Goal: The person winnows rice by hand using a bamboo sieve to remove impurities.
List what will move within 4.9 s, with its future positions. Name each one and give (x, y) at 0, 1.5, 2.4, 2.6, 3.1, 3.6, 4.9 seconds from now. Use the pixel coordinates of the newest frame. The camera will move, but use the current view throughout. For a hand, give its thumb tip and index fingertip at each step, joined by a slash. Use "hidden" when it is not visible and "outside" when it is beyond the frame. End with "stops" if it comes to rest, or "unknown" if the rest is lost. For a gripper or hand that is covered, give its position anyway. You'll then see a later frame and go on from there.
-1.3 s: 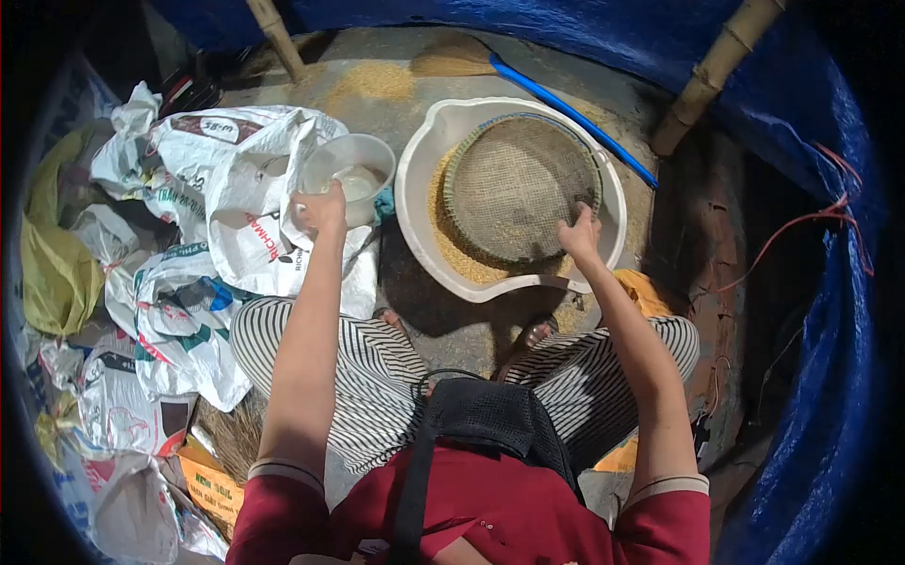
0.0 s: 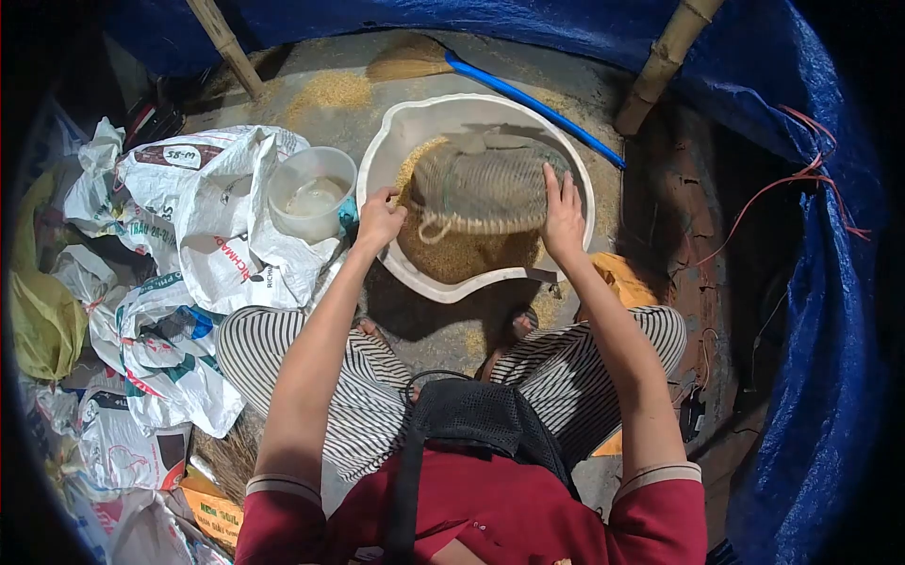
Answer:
round woven bamboo sieve: (484, 186) (487, 194) (479, 179) (483, 174) (471, 164) (473, 180) (475, 171)
left hand: (402, 209)/(395, 191) (393, 216)/(384, 196) (435, 202)/(407, 173) (440, 192)/(407, 150) (392, 199)/(389, 172) (396, 209)/(395, 188) (394, 198)/(394, 176)
right hand: (561, 217)/(551, 167) (517, 240)/(520, 238) (510, 247)/(496, 253) (507, 247)/(493, 251) (552, 198)/(561, 197) (546, 224)/(551, 210) (542, 226)/(542, 223)

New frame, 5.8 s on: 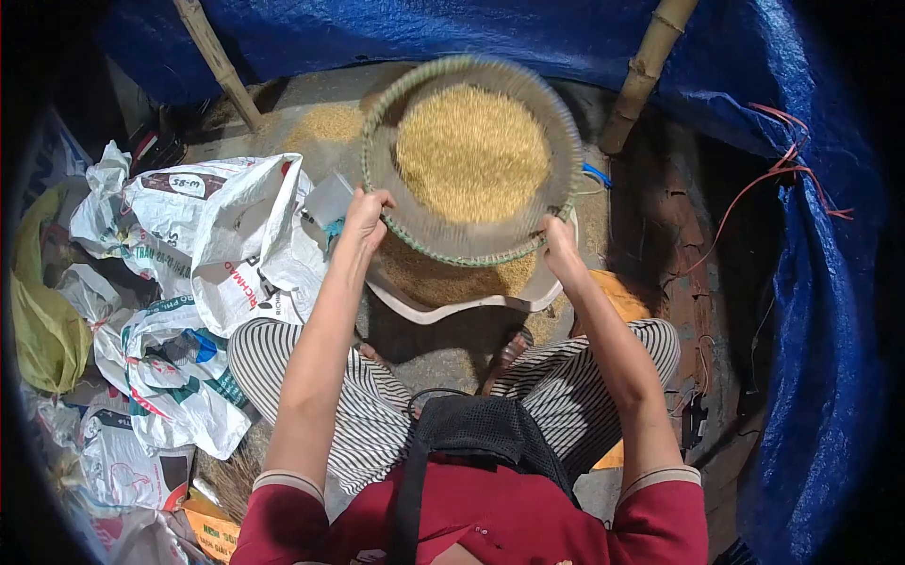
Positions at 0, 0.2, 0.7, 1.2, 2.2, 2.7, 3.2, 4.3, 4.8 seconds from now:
round woven bamboo sieve: (471, 161) (463, 208) (467, 190) (475, 151) (468, 188) (462, 208) (465, 193) (474, 156) (475, 155)
left hand: (386, 202)/(376, 177) (394, 229)/(391, 206) (396, 216)/(388, 186) (392, 196)/(381, 164) (394, 219)/(385, 187) (392, 228)/(387, 202) (393, 214)/(386, 189) (391, 199)/(378, 166) (390, 202)/(380, 167)
right hand: (541, 222)/(539, 213) (530, 243)/(525, 240) (538, 230)/(534, 223) (546, 218)/(546, 203) (534, 238)/(529, 234) (529, 240)/(524, 238) (534, 231)/(530, 227) (545, 222)/(545, 216) (543, 223)/(543, 216)

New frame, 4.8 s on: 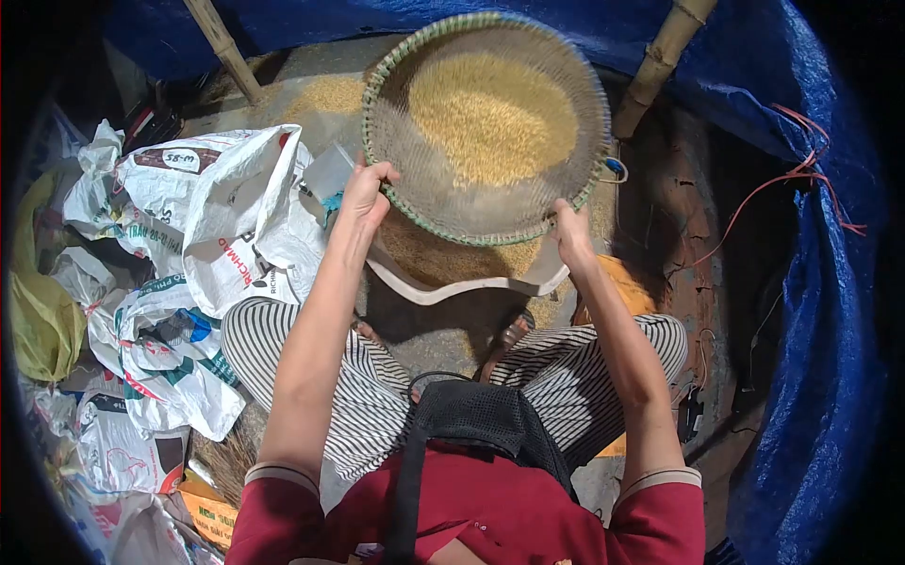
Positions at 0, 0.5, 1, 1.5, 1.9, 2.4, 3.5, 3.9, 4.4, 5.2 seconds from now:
round woven bamboo sieve: (486, 130) (477, 156) (470, 182) (473, 176) (485, 129) (480, 146) (472, 178) (476, 154) (487, 116) (471, 181)
left hand: (394, 176)/(384, 139) (396, 188)/(389, 152) (396, 199)/(394, 172) (399, 200)/(392, 168) (392, 179)/(382, 138) (398, 184)/(389, 148) (397, 198)/(396, 176) (396, 190)/(390, 160) (385, 173)/(373, 141) (397, 205)/(394, 177)
right hand: (554, 205)/(554, 198) (547, 210)/(542, 206) (535, 227)/(531, 228) (542, 219)/(536, 217) (552, 205)/(552, 197) (544, 213)/(540, 209) (540, 223)/(535, 221) (546, 210)/(545, 205) (557, 197)/(557, 188) (539, 223)/(537, 226)

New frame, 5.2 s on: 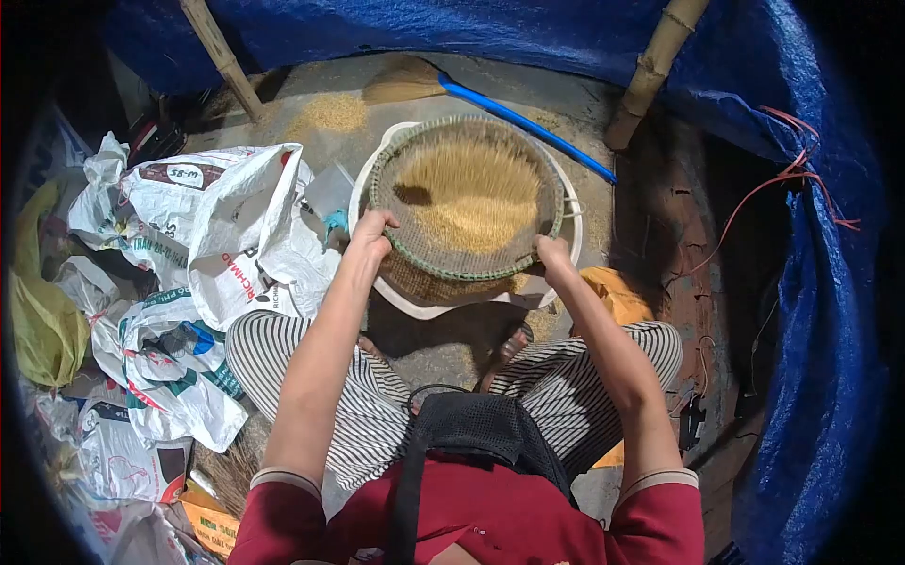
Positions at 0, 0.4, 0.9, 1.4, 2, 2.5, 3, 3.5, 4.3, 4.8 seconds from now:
round woven bamboo sieve: (467, 198) (482, 140) (473, 165) (469, 197) (470, 198) (457, 181) (496, 182) (464, 169) (489, 176) (494, 170)
translucent plastic tub: (330, 191) (330, 191) (330, 191) (330, 191) (330, 191) (330, 191) (330, 191) (330, 191) (321, 188) (319, 158)
left hand: (395, 222)/(393, 195) (385, 192)/(377, 157) (392, 201)/(388, 173) (394, 219)/(393, 196) (398, 221)/(397, 200) (388, 228)/(391, 206) (409, 207)/(393, 168) (383, 213)/(379, 183) (350, 168)/(358, 158) (324, 159)/(315, 162)
right hand: (534, 237)/(532, 240) (545, 217)/(552, 209) (542, 228)/(542, 227) (536, 238)/(531, 243) (537, 239)/(535, 243) (534, 226)/(542, 217) (525, 254)/(528, 257) (529, 238)/(532, 239) (521, 233)/(508, 229) (524, 235)/(514, 229)

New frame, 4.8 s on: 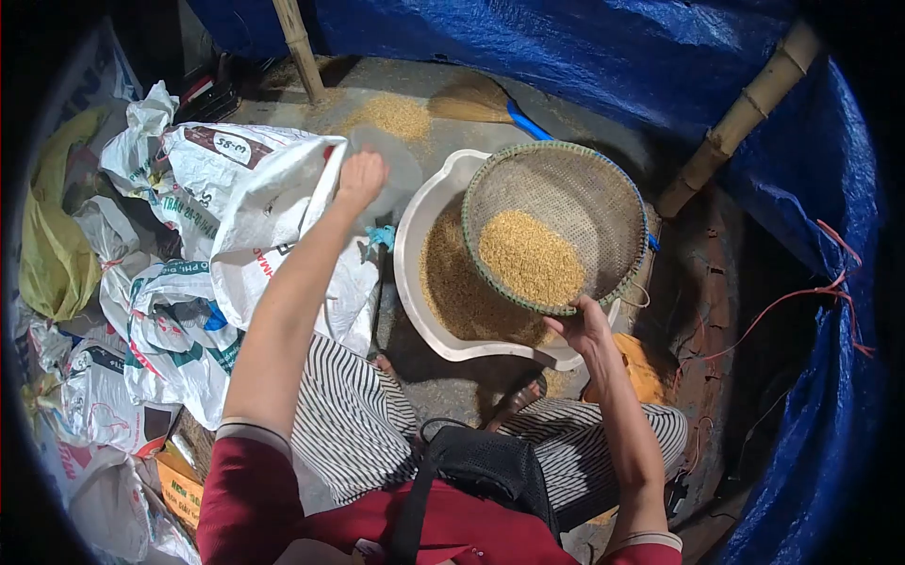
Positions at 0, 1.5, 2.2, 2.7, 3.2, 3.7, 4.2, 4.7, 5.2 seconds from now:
round woven bamboo sieve: (554, 227) (547, 196) (525, 204) (527, 194) (539, 195) (523, 210) (565, 183) (555, 192) (593, 212)
translucent plastic tub: (379, 169) (487, 271) (497, 277) (493, 269) (495, 263) (493, 270) (492, 269) (498, 273) (480, 264)
left hand: (383, 171)/(372, 171) (467, 276)/(462, 267) (472, 275)/(474, 262) (467, 267)/(465, 255) (467, 267)/(458, 244) (470, 271)/(455, 247) (470, 268)/(460, 243) (470, 273)/(462, 248) (451, 264)/(443, 238)
right hand: (569, 301)/(560, 291) (593, 284)/(616, 267) (605, 293)/(631, 256) (608, 294)/(642, 257) (617, 294)/(651, 255) (607, 295)/(637, 259) (641, 282)/(652, 259) (640, 291)/(666, 250) (621, 287)/(640, 279)

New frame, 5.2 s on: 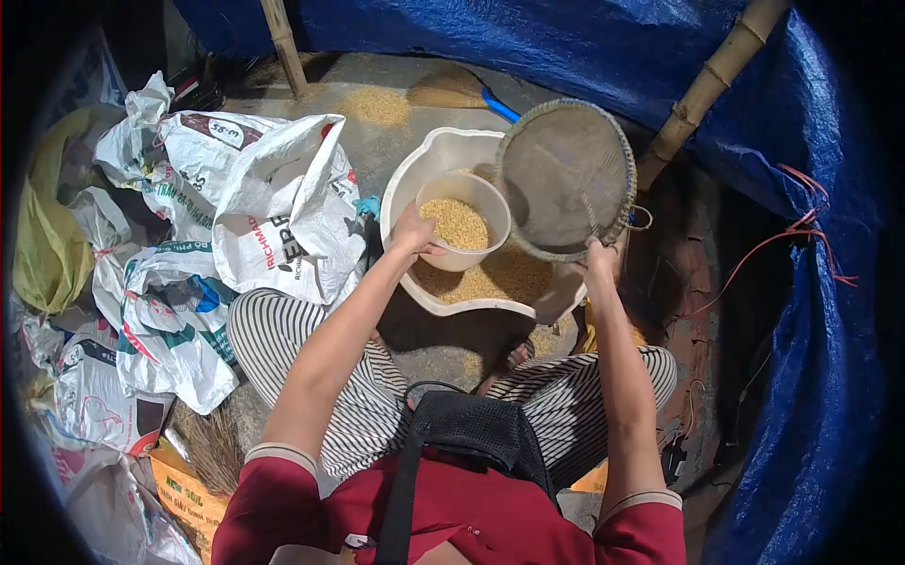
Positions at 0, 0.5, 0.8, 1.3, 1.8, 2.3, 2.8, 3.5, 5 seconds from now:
round woven bamboo sieve: (566, 179) (528, 217) (519, 219) stops
translucent plastic tub: (461, 220) (455, 211) (463, 201) (442, 183) (380, 147) (310, 175) (292, 187) (245, 196) (455, 133)
white woven sack with red RICHMADE print: (284, 215) (284, 215) (284, 215) (283, 232) (302, 227) (281, 251) (291, 245) (292, 228) (304, 213)
left hand: (434, 222)/(426, 201) (426, 206)/(418, 177) (419, 200)/(414, 171) (304, 212)/(288, 201) (371, 244)/(358, 211) (301, 253)/(302, 244) (241, 238)/(225, 208) (234, 230)/(207, 221) (360, 287)/(347, 259)
right hand: (596, 239)/(614, 232) (544, 222)/(574, 206) (514, 216)/(484, 224) (489, 195)/(473, 196) (447, 156)/(427, 162) (339, 162)/(351, 165) (313, 177)/(346, 150) (284, 221)/(245, 179) (497, 138)/(500, 145)

